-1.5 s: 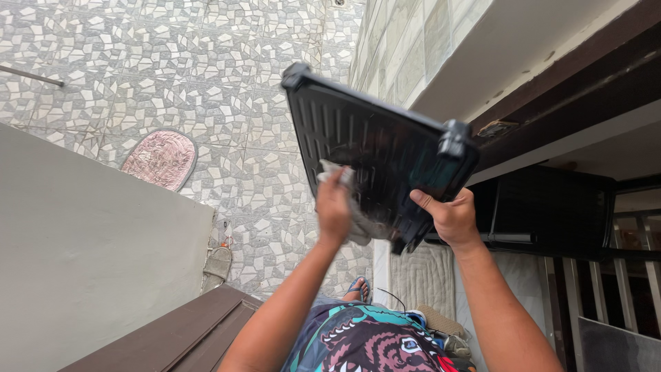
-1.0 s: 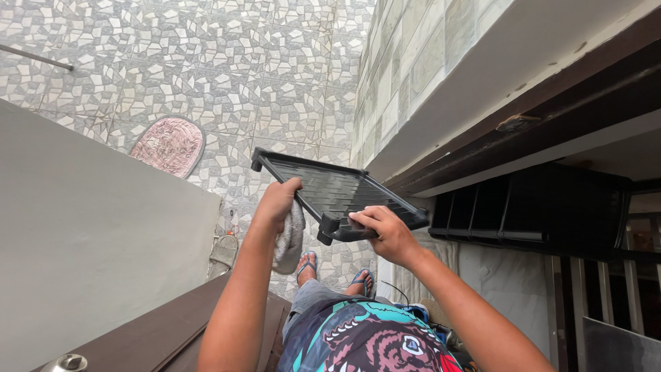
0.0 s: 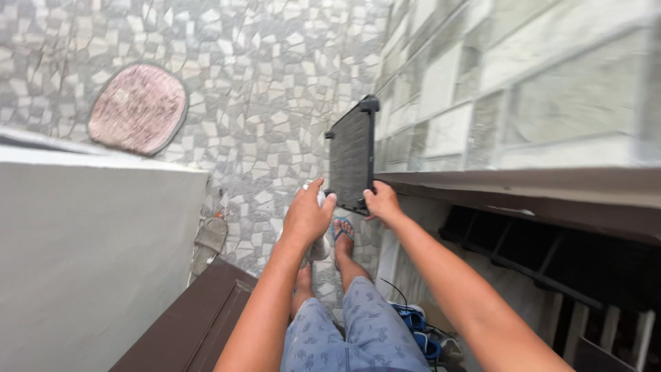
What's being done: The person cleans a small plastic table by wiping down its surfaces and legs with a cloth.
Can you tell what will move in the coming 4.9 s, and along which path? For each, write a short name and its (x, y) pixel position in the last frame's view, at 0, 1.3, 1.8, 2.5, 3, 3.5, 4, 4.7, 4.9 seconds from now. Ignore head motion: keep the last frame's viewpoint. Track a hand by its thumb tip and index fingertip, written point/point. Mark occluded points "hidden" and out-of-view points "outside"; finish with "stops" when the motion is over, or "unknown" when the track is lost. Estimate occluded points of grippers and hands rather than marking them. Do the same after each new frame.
flat black plastic tray without long legs: (352, 157) (344, 125) (370, 195) stops
black plastic table tier with four legs: (609, 269) (609, 269) (609, 269) (609, 269) (622, 235) (604, 217) (581, 216) (569, 228) (573, 231)
off-white cleaning cloth: (319, 236) (282, 197) (318, 221) (392, 280) (422, 252) (419, 244) (420, 248) (436, 241) (432, 249)
left hand: (332, 198)/(320, 178) (303, 188)/(292, 179) (327, 204)/(323, 198) (436, 261)/(425, 248) (458, 226)/(435, 214) (447, 224)/(429, 224) (449, 226)/(434, 225) (465, 215)/(450, 207) (465, 218)/(451, 201)
right hand: (363, 188)/(363, 188) (349, 178)/(374, 181) (374, 206)/(386, 197) (470, 288)/(462, 281) (444, 261)/(436, 250) (448, 230)/(450, 231) (448, 230)/(442, 223) (440, 250)/(433, 244) (445, 274)/(435, 265)

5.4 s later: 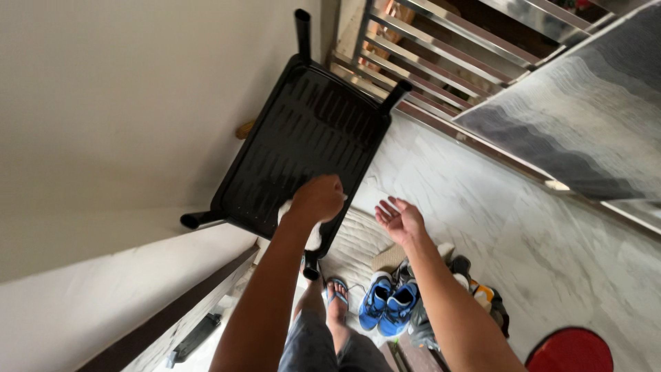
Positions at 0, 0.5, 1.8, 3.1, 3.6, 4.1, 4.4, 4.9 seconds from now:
black plastic table tier with four legs: (302, 155) (281, 206) (271, 219) (280, 239) (284, 231) (300, 214) (308, 213) (306, 226)
off-white cleaning cloth: (302, 225) (318, 203) (316, 205) (282, 212) (301, 202) (318, 188) (321, 191) (320, 254)
left hand: (340, 197)/(337, 198) (352, 190)/(353, 159) (352, 185)/(345, 166) (283, 159)/(257, 149) (303, 137)/(283, 141) (314, 125)/(299, 130) (312, 126)/(296, 124) (311, 243)/(302, 231)
right hand: (397, 200)/(387, 198) (389, 203)/(382, 202) (353, 169)/(348, 174) (315, 169)/(313, 164) (308, 139)/(292, 122) (313, 128)/(296, 121) (322, 127)/(307, 120) (348, 164)/(373, 157)

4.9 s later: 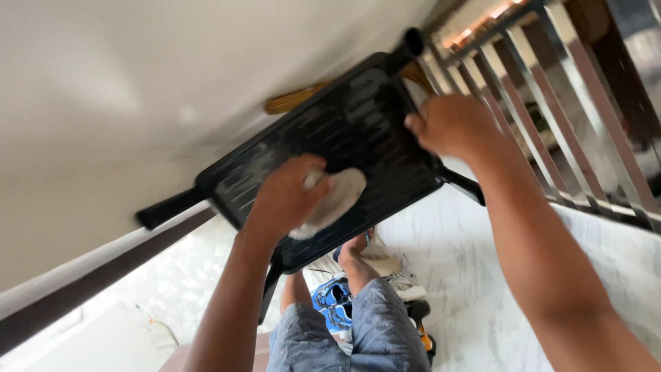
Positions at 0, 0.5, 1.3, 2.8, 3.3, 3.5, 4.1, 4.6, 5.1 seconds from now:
black plastic table tier with four legs: (325, 160) (338, 152) (333, 115) (216, 328) (147, 319) (126, 298) (20, 220) outside (13, 222)
off-white cleaning cloth: (330, 202) (303, 257) hidden (253, 333) outside outside outside outside (7, 224)
left hand: (330, 183)/(321, 164) (271, 229)/(250, 215) (274, 162)/(258, 151) (215, 339)/(209, 338) outside outside outside (44, 258)/outside (68, 227)/(44, 201)
right hand: (410, 120)/(434, 129) (238, 217)/(228, 192) (239, 161)/(225, 142) (198, 305)/(191, 286) (190, 242)/(202, 234) (159, 234)/(155, 235) (113, 206)/(110, 201) (109, 210)/(103, 209) (96, 202)/(63, 186)

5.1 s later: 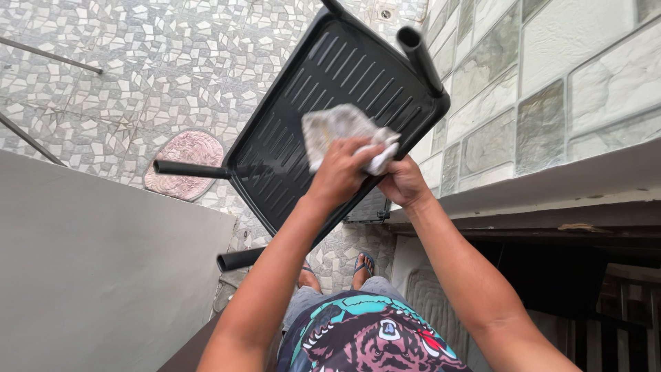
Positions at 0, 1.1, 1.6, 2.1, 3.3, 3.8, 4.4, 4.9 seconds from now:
black plastic table tier with four legs: (330, 134) (316, 149) (311, 158) (336, 150) (339, 154) (314, 161) (345, 176) (333, 179)
off-white cleaning cloth: (346, 136) (349, 129) (340, 128) (361, 128) (355, 145) (345, 147) (328, 101) (322, 119)
left hand: (359, 164)/(384, 146) (380, 141)/(401, 122) (396, 136)/(377, 98) (374, 147)/(371, 111) (374, 172)/(376, 141) (389, 163)/(396, 143) (351, 118)/(362, 103) (360, 120)/(369, 101)
right hand: (379, 165)/(374, 142) (376, 170)/(365, 148) (366, 167)/(354, 152) (407, 141)/(378, 134) (397, 179)/(385, 145) (409, 181)/(393, 145) (404, 188)/(385, 154) (407, 187)/(386, 152)

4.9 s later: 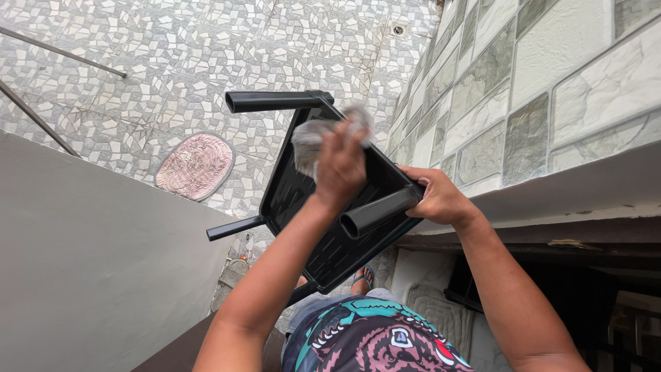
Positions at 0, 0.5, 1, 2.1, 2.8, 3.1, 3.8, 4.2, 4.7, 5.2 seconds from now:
black plastic table tier with four legs: (333, 196) (332, 191) (345, 208) (361, 208) (333, 195) (311, 213) (325, 245) (357, 261) (363, 263) (347, 258)
off-white cleaning cloth: (325, 137) (329, 148) (328, 132) (380, 160) (352, 148) (328, 175) (351, 183) (399, 221) (404, 209) (387, 196)
left hand: (362, 141)/(371, 123) (352, 150)/(365, 137) (333, 152)/(345, 126) (376, 181)/(398, 161) (378, 161)/(401, 139) (365, 180)/(388, 160) (379, 192)/(402, 181) (411, 251)/(443, 256) (425, 225)/(456, 219) (406, 211)/(439, 198)
right hand: (404, 209)/(386, 173) (396, 203)/(376, 166) (393, 223)/(380, 182) (409, 240)/(404, 197) (420, 215)/(412, 174) (399, 221)/(385, 182) (402, 281)/(402, 238) (427, 324)/(437, 279) (437, 328)/(442, 284) (419, 308)/(423, 261)

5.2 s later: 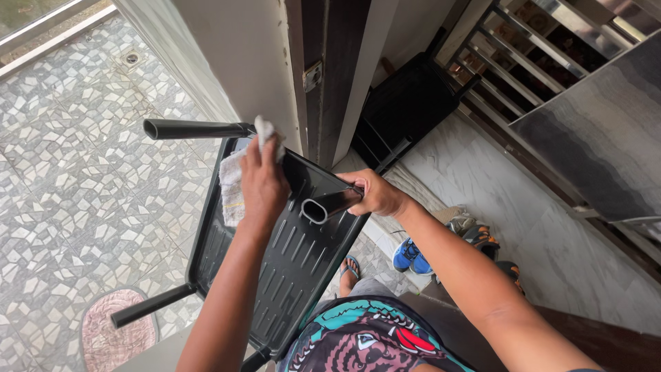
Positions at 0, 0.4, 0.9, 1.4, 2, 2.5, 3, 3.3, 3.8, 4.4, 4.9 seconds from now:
black plastic table tier with four legs: (274, 243) (269, 244) (274, 222) (274, 228) (263, 248) (245, 250) (264, 234) (266, 232) (283, 229) (281, 227) (273, 225)
off-white cleaning cloth: (245, 174) (238, 177) (252, 171) (234, 178) (224, 190) (215, 198) (223, 198) (232, 188) (245, 197) (272, 200) (263, 198)
left hand: (271, 166)/(274, 133) (273, 160)/(273, 130) (294, 170)/(278, 143) (261, 162)/(249, 136) (240, 157)/(240, 142) (253, 160)/(257, 138) (261, 166)/(252, 138) (288, 165)/(265, 131) (286, 164)/(270, 135) (320, 188)/(309, 161) (325, 179)/(317, 155)
right hand: (351, 211)/(323, 180) (347, 208)/(321, 179) (346, 202)/(321, 171) (354, 212)/(334, 180) (390, 230)/(345, 209) (310, 159)/(304, 177) (325, 145)/(321, 170) (325, 146)/(320, 167) (332, 147)/(327, 169) (334, 148)/(330, 171) (330, 142)/(318, 159)

